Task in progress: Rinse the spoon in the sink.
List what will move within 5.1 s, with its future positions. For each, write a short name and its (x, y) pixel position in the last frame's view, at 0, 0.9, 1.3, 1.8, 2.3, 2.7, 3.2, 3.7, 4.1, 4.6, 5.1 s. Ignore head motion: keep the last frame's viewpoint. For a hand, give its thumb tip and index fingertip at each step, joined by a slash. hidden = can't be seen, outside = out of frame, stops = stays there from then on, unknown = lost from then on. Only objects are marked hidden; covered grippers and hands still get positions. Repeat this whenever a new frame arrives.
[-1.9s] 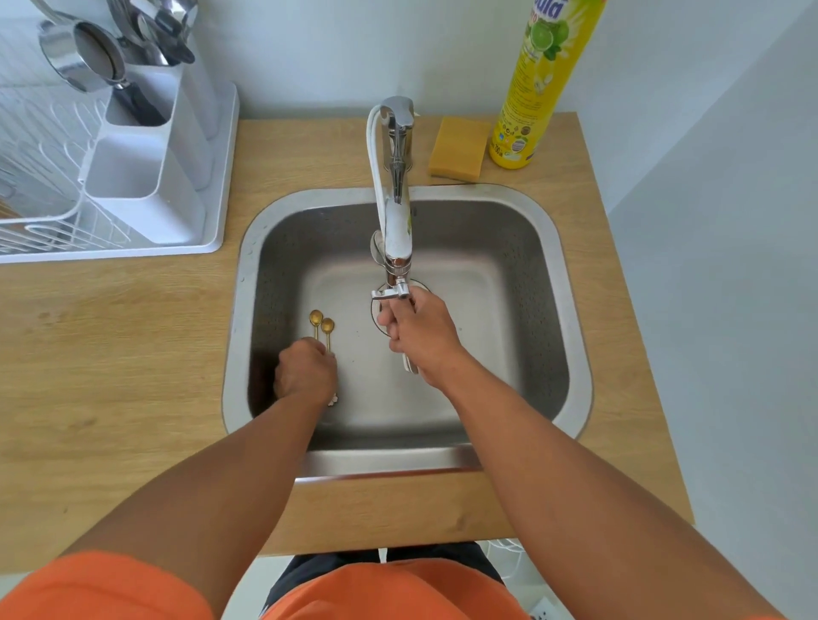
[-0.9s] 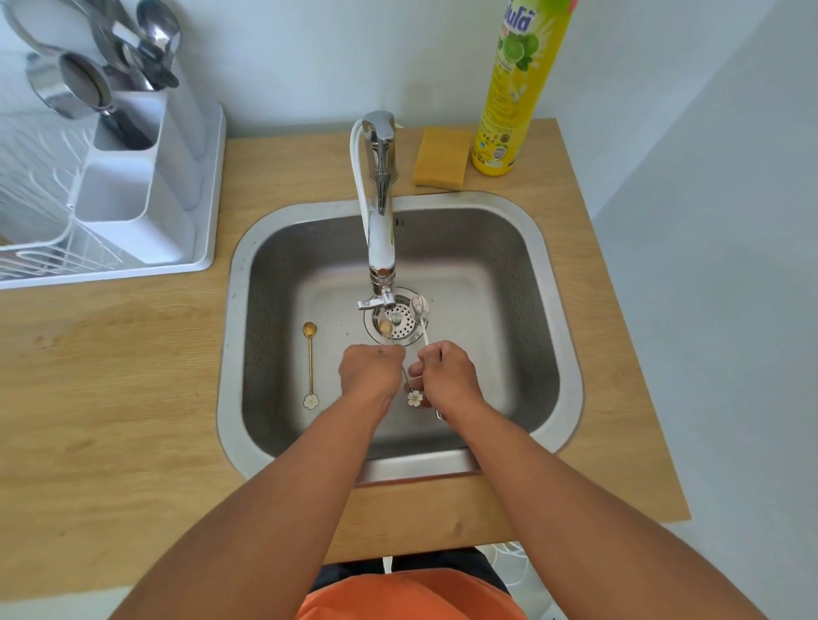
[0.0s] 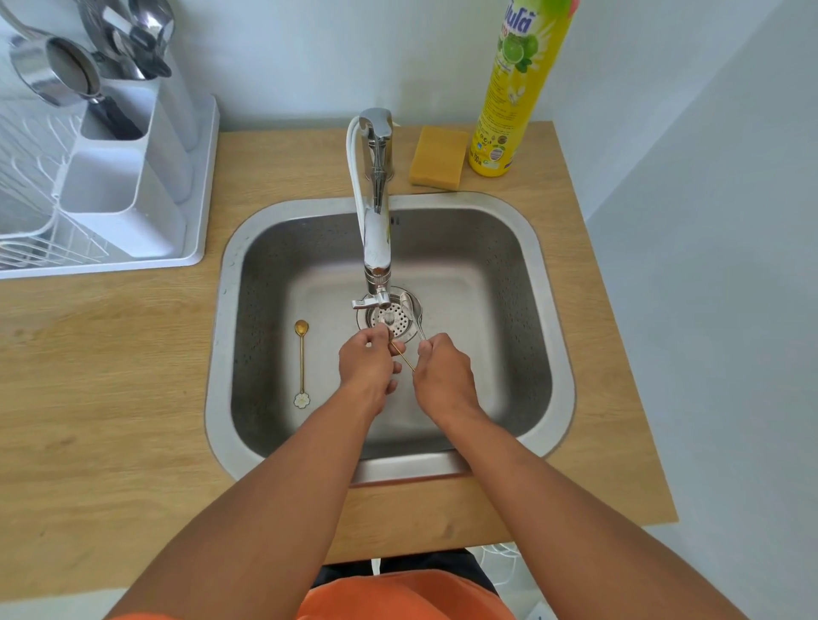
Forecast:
bunch of silver spoons: (427, 345) (415, 340) (411, 340) (420, 338) (421, 333) (420, 325) (422, 336) (411, 350) (416, 353) (414, 328) (397, 315)
gold spoon with flower end: (404, 359) (396, 345) (393, 343) (402, 342) (403, 340) (403, 331) (398, 346) (392, 339) (394, 351) (396, 344) (373, 324)
left hand: (380, 327)/(392, 333) (387, 318)/(387, 314) (373, 312)/(372, 303) (392, 321)/(398, 325) (382, 317)/(397, 323) (379, 315)/(387, 308) (384, 326)/(390, 327) (361, 320)/(389, 312) (361, 316)/(365, 311) (403, 323)/(394, 316) (364, 314)/(369, 311)
right hand: (427, 339)/(426, 356) (413, 330)/(410, 347) (409, 329)/(405, 350) (421, 329)/(418, 347) (422, 326)/(421, 342) (423, 318)/(426, 331) (425, 331)/(425, 347) (406, 339)/(404, 352) (412, 349)/(406, 356) (415, 326)/(409, 341) (400, 307)/(397, 322)

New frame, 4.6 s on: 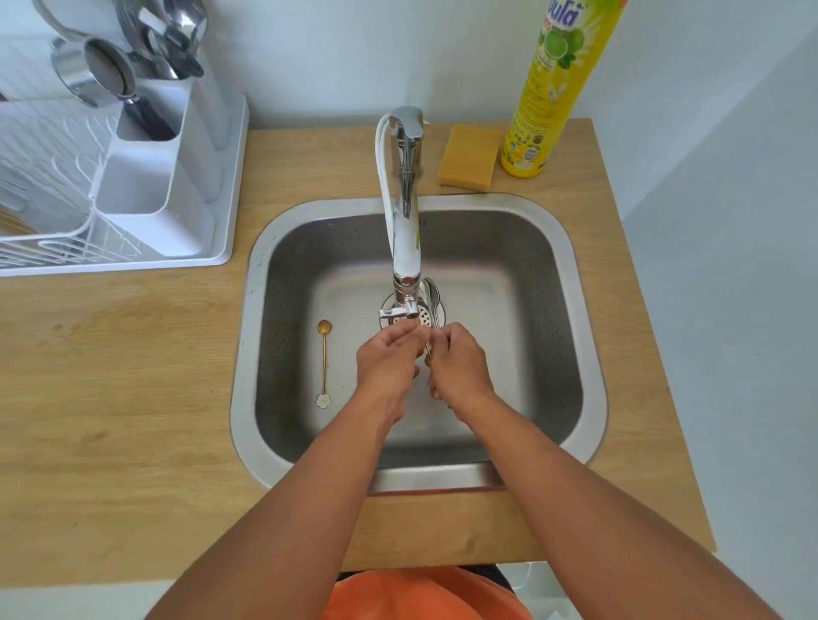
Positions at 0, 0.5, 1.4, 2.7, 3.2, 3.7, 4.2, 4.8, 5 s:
bunch of silver spoons: (438, 334) (422, 320) (423, 362) (405, 317) (435, 356) (443, 359) (452, 352) (471, 341) (475, 339)
gold spoon with flower end: (421, 350) (398, 329) (416, 349) (404, 303) (432, 344) (442, 346) (450, 344) (469, 336) (473, 332)
gold spoon with flower end: (325, 363) (325, 363) (325, 363) (325, 363) (345, 373) (413, 357) (427, 352) (434, 352) (438, 353)
left hand: (428, 328)/(419, 321) (388, 318)/(394, 315) (402, 316)/(394, 302) (329, 362)/(324, 356) (344, 374)/(342, 383) (415, 348)/(413, 347) (412, 322)/(406, 316) (416, 320)/(418, 319) (398, 314)/(419, 323)
right hand: (440, 331)/(433, 347) (426, 312)/(421, 327) (424, 354)/(416, 366) (405, 312)/(395, 323) (432, 348)/(419, 359) (443, 352)/(429, 358) (454, 343)/(447, 360) (471, 335)/(467, 350) (476, 332)/(475, 351)

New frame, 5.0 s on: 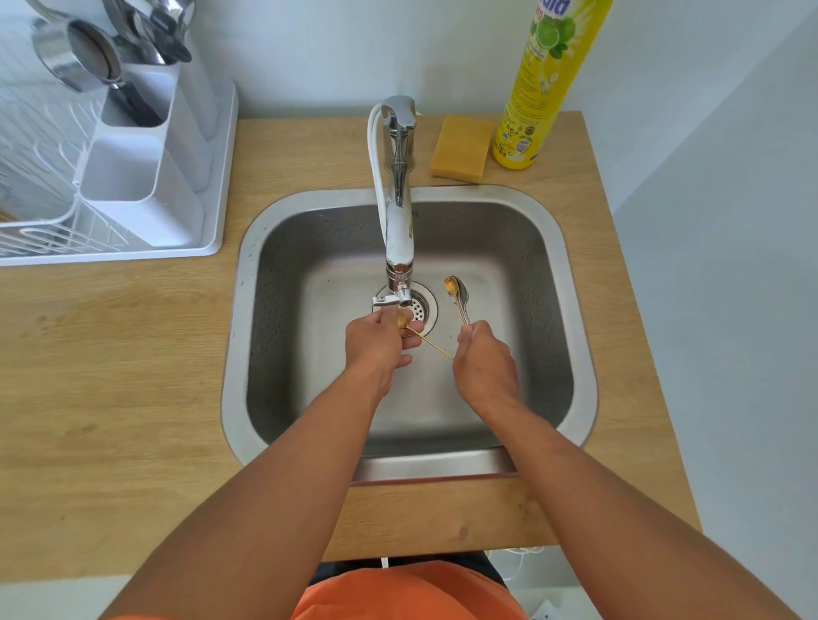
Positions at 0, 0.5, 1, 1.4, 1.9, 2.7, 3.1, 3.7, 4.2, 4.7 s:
bunch of silver spoons: (468, 330) (452, 327) (437, 334) (414, 321) (405, 310) (428, 334) (412, 351) (411, 362) (415, 362) (407, 350)
gold spoon with flower end: (465, 323) (448, 319) (435, 328) (413, 314) (402, 302) (426, 329) (408, 341) (406, 346) (409, 349) (402, 336)
gold spoon with flower end: (431, 344) (420, 339) (414, 340) (406, 334) (399, 325) (416, 349) (405, 349) (404, 349) (408, 350) (400, 337)
left hand: (391, 306)/(411, 314) (390, 305)/(393, 304) (398, 313)/(402, 311) (400, 311)/(400, 310) (390, 308)/(390, 301) (392, 320)/(407, 314) (392, 312)/(393, 309) (388, 304)/(393, 296) (393, 311)/(395, 304) (392, 307)/(387, 294)
right hand: (469, 323)/(468, 342) (450, 322)/(447, 338) (436, 328)/(429, 345) (411, 315)/(401, 337) (404, 305)/(391, 323) (429, 334)/(432, 351) (410, 338)/(404, 355) (412, 349)/(400, 366) (418, 364)/(406, 367) (405, 337)/(395, 356)

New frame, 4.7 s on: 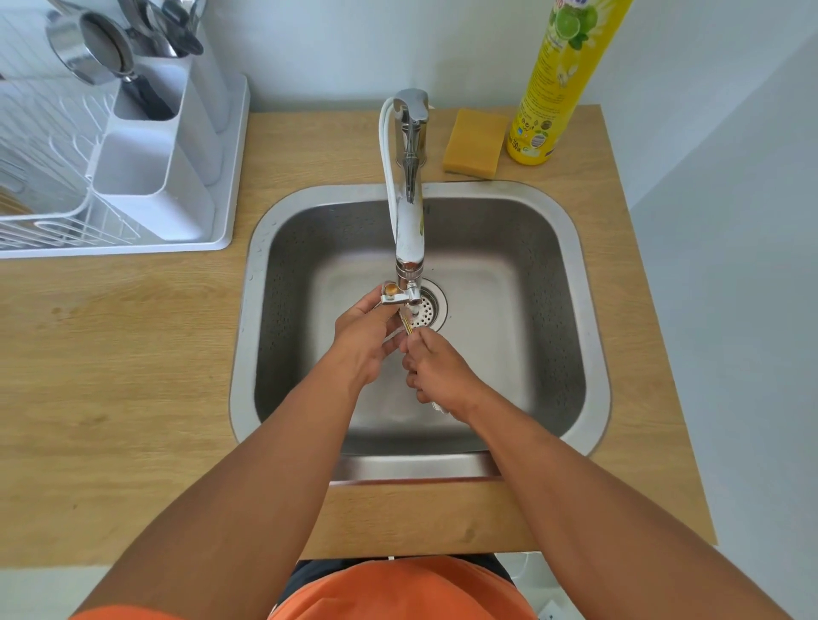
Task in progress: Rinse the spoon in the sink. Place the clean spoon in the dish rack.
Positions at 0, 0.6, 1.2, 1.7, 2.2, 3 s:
bunch of silver spoons: (415, 348) (410, 323) (388, 353) (343, 323) (231, 221) (42, 49)
gold spoon with flower end: (410, 334) (407, 310) (384, 341) (338, 309) (215, 197) (13, 13)
gold spoon with flower end: (409, 335) (407, 313) (384, 344) (339, 312) (217, 201) (18, 20)
left hand: (401, 304)/(396, 292) (394, 345)/(412, 352) (389, 374)/(397, 386) (334, 343)/(344, 358) (200, 258)/(210, 223) (49, 141)/(47, 94)
right hand: (413, 335)/(404, 354) (407, 312)/(390, 324) (382, 348)/(368, 354) (340, 318)/(330, 338) (221, 210)/(229, 245) (33, 32)/(78, 90)

